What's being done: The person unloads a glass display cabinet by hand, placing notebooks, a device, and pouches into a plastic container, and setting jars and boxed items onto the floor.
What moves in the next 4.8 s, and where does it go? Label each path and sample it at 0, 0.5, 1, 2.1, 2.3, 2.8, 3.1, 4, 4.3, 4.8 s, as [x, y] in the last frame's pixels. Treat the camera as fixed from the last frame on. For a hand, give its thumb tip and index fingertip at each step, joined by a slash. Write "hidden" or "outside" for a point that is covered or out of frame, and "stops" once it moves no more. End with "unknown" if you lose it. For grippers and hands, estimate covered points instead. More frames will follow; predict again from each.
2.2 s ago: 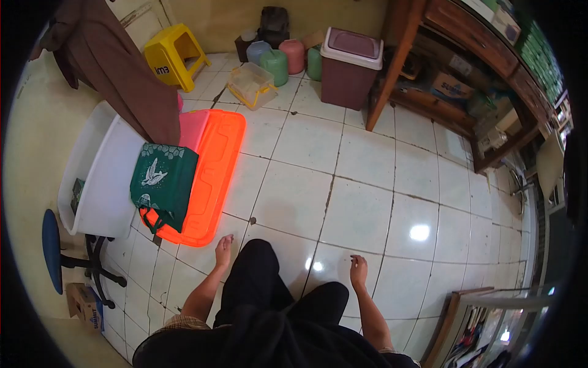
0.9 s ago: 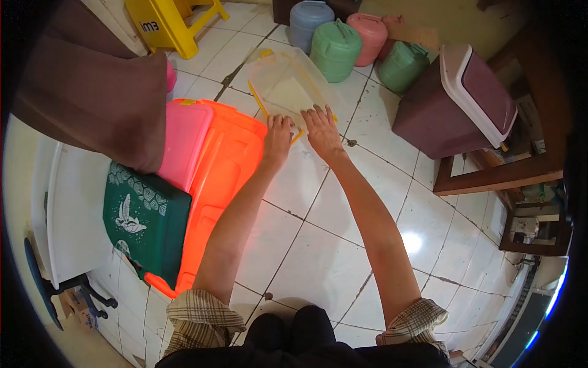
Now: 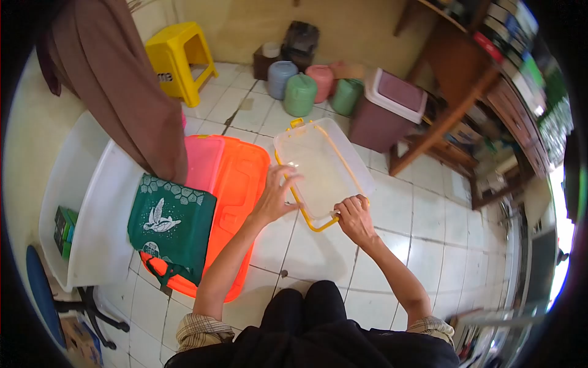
clear plastic container with yellow handles: [322, 172] [411, 300] outside outside outside outside outside outside stops
left hand: [305, 199]/[300, 176] [387, 277]/[392, 242] outside/[443, 361] outside outside outside outside [424, 364]/[428, 359] [424, 361]/[428, 356] unknown
right hand: [339, 213]/[337, 208] [394, 351]/[396, 350] outside outside outside outside outside outside outside unknown

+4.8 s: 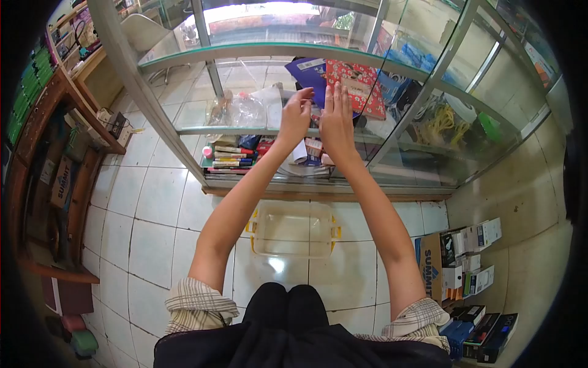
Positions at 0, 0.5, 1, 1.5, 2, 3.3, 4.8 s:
red floral notebook: [356, 89] [351, 88] [279, 106] [294, 219] [294, 209] stops
purple notebook: [312, 75] [312, 75] [312, 75] [312, 75] [312, 75] [312, 75] [291, 223]
left hand: [309, 100]/[310, 86] [322, 88]/[323, 81] [280, 129]/[254, 102] [256, 211]/[251, 198] [266, 208]/[265, 201] [307, 116]/[319, 97] [269, 225]/[264, 211]
right hand: [325, 111]/[329, 88] [324, 103]/[328, 83] [310, 134]/[303, 116] [337, 221]/[336, 211] [325, 211]/[324, 205] [326, 115]/[327, 94] [327, 222]/[322, 215]

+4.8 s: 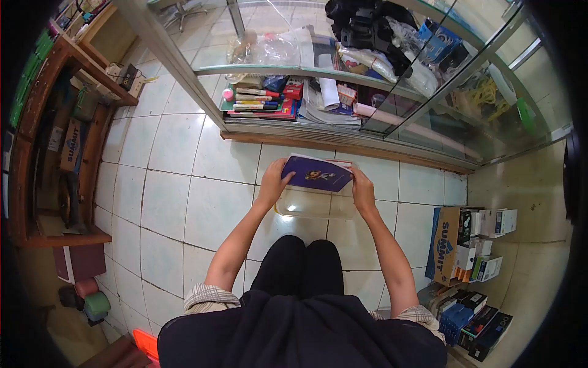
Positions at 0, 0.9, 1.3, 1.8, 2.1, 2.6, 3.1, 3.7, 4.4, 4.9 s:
purple notebook: [317, 174] [322, 180] [322, 180] [322, 180] [322, 180] [322, 180] [322, 180] [322, 180] [323, 188] [320, 190]
black device with mount and straps: [363, 28] [363, 28] [361, 27] [334, 30] [318, 62] [287, 200] [306, 201] [313, 196] [297, 189] [292, 191]
left hand: [294, 175]/[290, 160] [322, 111]/[318, 99] [351, 38]/[330, 26] [332, 30]/[320, 33] [306, 62]/[294, 61] [269, 200]/[265, 182] [295, 190]/[285, 178] [303, 191]/[297, 176] [285, 184]/[284, 172] [280, 187]/[278, 174]
right hand: [355, 177]/[351, 169] [352, 109]/[361, 89] [355, 39]/[377, 27] [338, 54]/[354, 32] [346, 105]/[367, 83] [335, 178]/[309, 173] [321, 186]/[313, 186] [326, 192]/[321, 192] [328, 196]/[339, 197] [321, 196]/[340, 197]

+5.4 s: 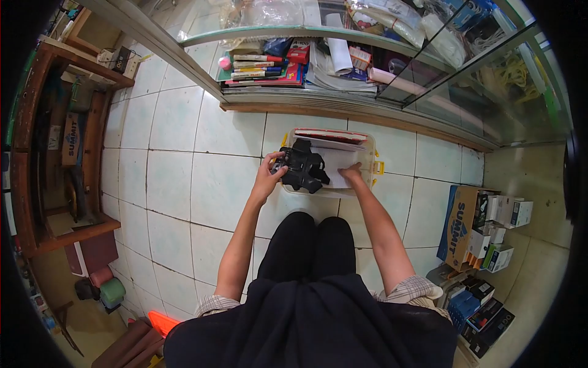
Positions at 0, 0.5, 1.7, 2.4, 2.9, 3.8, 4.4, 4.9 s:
purple notebook: [333, 163] [340, 144] [329, 144] [335, 146] [328, 144] stops
black device with mount and straps: [300, 167] [305, 149] [322, 173] [309, 182] stops
clear packet with white label: [388, 17] [388, 17] [388, 17] [388, 17] [388, 5] [349, 43] [314, 157] [311, 171]
left hand: [287, 168]/[283, 153] [287, 153]/[282, 135] [317, 159]/[317, 144] [312, 137]/[312, 128] [352, 14]/[342, 0] [320, 53]/[293, 31] [308, 162]/[300, 152] [318, 109]/[315, 94]
right hand: [337, 168]/[359, 160] [355, 146]/[355, 132] [355, 145]/[361, 137] [361, 144]/[376, 140] [383, 34]/[386, 2] [355, 81]/[344, 49] [325, 170]/[315, 157] [339, 134]/[339, 114]

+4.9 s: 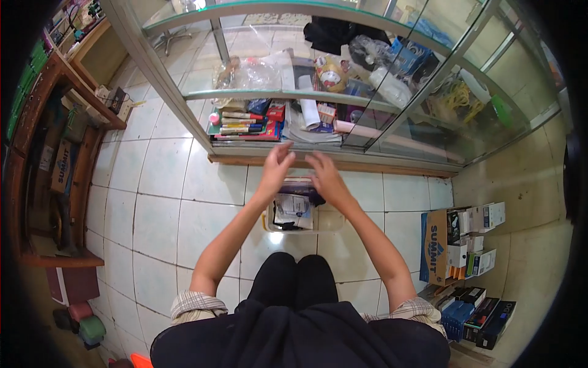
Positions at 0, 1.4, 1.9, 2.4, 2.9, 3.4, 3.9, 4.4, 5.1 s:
white plastic pouch: [391, 86] [376, 82] [309, 151] [296, 198] stops
crinkled clear bag with dark contents: [369, 52] [369, 52] [369, 52] [369, 52] [369, 52] [368, 55] [352, 57] [305, 158] [286, 204]
left hand: [293, 155]/[290, 144] [351, 67]/[357, 60] [290, 145]/[289, 135] [276, 199]/[283, 194] [300, 111]/[303, 95] [349, 61]/[346, 46] [336, 69]/[339, 53] [286, 151]/[287, 140] [274, 203]/[278, 191]
right hand: [310, 176]/[310, 159] [352, 74]/[360, 68] [299, 177]/[295, 161] [281, 219]/[287, 200] [330, 124]/[336, 108] [350, 62]/[380, 47] [349, 67]/[354, 57] [318, 176]/[321, 171] [295, 212]/[292, 203]

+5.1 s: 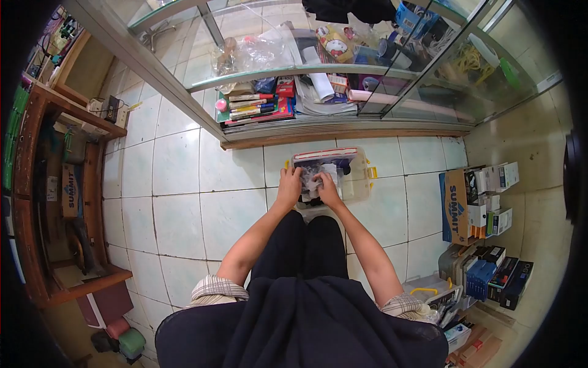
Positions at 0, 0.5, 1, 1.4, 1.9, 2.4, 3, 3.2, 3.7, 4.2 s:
black fabric pouch: [327, 11] [327, 11] [327, 11] [326, 14] [319, 52] [324, 177] [325, 180] stops
left hand: [298, 181]/[301, 169] [315, 95]/[315, 77] [321, 25]/[312, 10] [330, 26]/[324, 8] [326, 68]/[323, 50] [325, 190]/[323, 173] [328, 186]/[326, 178] [336, 140]/[333, 129] [333, 24]/[322, 7] [335, 19]/[329, 2]
right hand: [320, 187]/[316, 178] [350, 87]/[355, 66] [332, 26]/[350, 11] [330, 23]/[337, 14] [336, 63]/[338, 51] [332, 186]/[334, 178] [345, 178]/[338, 169] [362, 129]/[359, 115] [337, 17]/[344, 1] [337, 12]/[345, 3]

